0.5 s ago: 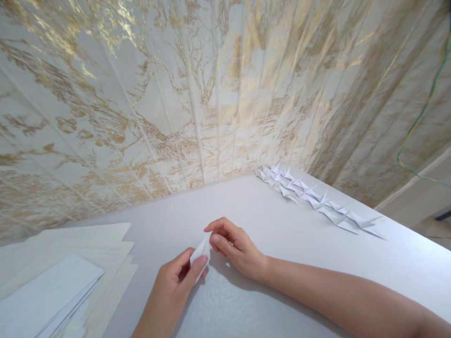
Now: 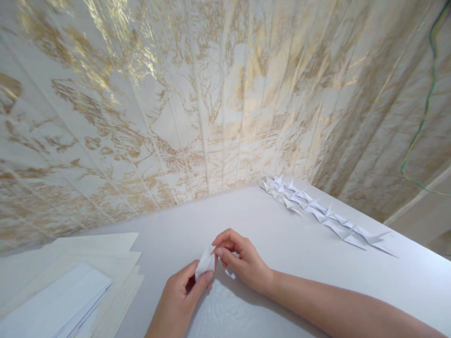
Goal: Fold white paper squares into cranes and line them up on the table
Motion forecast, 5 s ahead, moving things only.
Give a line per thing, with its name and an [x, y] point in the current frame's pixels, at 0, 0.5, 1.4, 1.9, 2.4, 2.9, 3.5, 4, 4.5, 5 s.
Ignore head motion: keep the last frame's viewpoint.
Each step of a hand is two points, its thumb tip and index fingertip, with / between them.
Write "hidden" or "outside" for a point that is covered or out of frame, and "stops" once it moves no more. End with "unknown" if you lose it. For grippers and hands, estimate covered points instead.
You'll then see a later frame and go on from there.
partly folded white paper crane: [206, 265] [208, 269] [208, 269] [209, 267] [209, 271] [207, 278] [203, 279] [202, 280] [207, 279] [207, 280]
left hand: [214, 269]/[213, 280] [209, 268]/[208, 256] [206, 268]/[208, 267] [204, 266]/[205, 264] [205, 264]/[207, 261] [203, 266]/[206, 269] [201, 263]/[204, 262] [202, 262]/[204, 262] [205, 261]/[207, 270] [207, 262]/[210, 271]
right hand: [215, 250]/[214, 248] [205, 268]/[212, 268] [208, 263]/[212, 268] [210, 260]/[212, 264] [210, 264]/[210, 267] [215, 280]/[207, 285] [218, 285]/[207, 288] [217, 284]/[205, 286] [220, 277]/[203, 282] [220, 276]/[205, 284]

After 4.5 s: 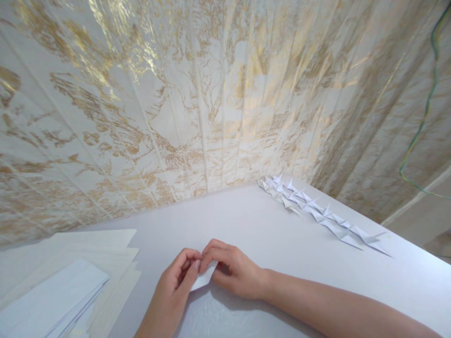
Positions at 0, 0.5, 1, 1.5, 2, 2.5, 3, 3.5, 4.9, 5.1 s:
left hand: [202, 258]/[204, 267] [204, 259]/[207, 268] [205, 261]/[208, 272] [206, 261]/[209, 272] [205, 262]/[208, 275] [205, 263]/[208, 273] [206, 263]/[208, 273] [202, 258]/[204, 257] [205, 262]/[204, 260] [206, 264]/[206, 265]
right hand: [217, 274]/[200, 278] [217, 274]/[202, 280] [217, 273]/[202, 281] [218, 274]/[204, 282] [218, 274]/[205, 282] [219, 275]/[205, 282] [219, 274]/[205, 282] [213, 268]/[205, 270] [202, 264]/[211, 263] [202, 265]/[210, 266]

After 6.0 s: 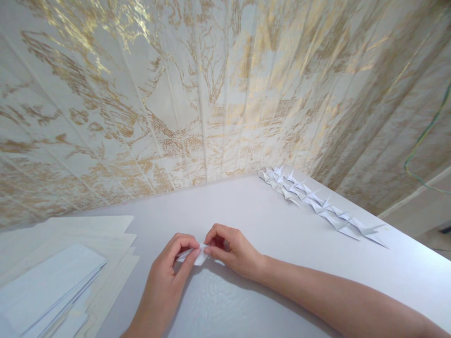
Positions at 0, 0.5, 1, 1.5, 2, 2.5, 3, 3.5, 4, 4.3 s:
partly folded white paper crane: [200, 255] [198, 255] [199, 255] [198, 257] [200, 258] [205, 262] [201, 256] [186, 244] stops
left hand: [201, 247]/[200, 251] [205, 251]/[204, 255] [199, 250]/[198, 259] [199, 251]/[197, 261] [199, 251]/[196, 260] [205, 251]/[204, 261] [197, 247]/[196, 257] [180, 235]/[183, 237] stops

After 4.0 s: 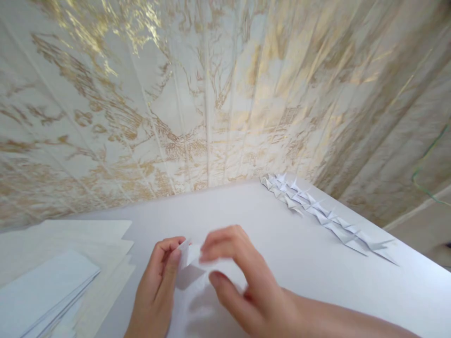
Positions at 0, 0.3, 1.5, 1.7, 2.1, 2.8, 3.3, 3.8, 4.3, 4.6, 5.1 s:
partly folded white paper crane: [190, 255] [190, 254] [200, 260] [200, 260] [199, 261] [191, 264] [191, 261] [196, 255] [197, 255] [198, 253] [197, 259]
right hand: [212, 286]/[198, 267] [196, 260]/[195, 249] [195, 254]/[203, 254] [197, 255]/[207, 255] [199, 259]/[210, 255] [196, 259]/[201, 266] [192, 260]/[202, 268] [193, 255]/[204, 259] [195, 252]/[206, 259] [192, 254]/[203, 260] [190, 262]/[204, 267]

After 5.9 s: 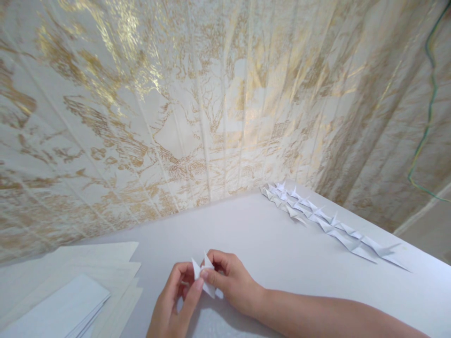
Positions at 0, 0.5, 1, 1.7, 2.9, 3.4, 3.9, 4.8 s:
left hand: [202, 275]/[198, 279] [200, 280]/[194, 298] [204, 282]/[198, 299] [201, 279]/[194, 302] unknown
right hand: [197, 275]/[207, 280] [198, 273]/[209, 280] [200, 274]/[212, 280] [203, 264]/[203, 272] [205, 286]/[195, 280] [202, 270]/[211, 278] [203, 269]/[212, 275] [203, 260]/[210, 268]

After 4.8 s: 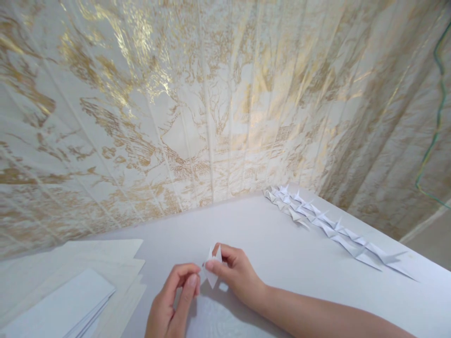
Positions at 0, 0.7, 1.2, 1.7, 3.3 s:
partly folded white paper crane: [211, 268] [209, 266] [206, 279] stops
right hand: [207, 258]/[213, 267] [203, 270]/[197, 275] [202, 276]/[190, 278] [203, 275]/[200, 282] [205, 268]/[203, 274]

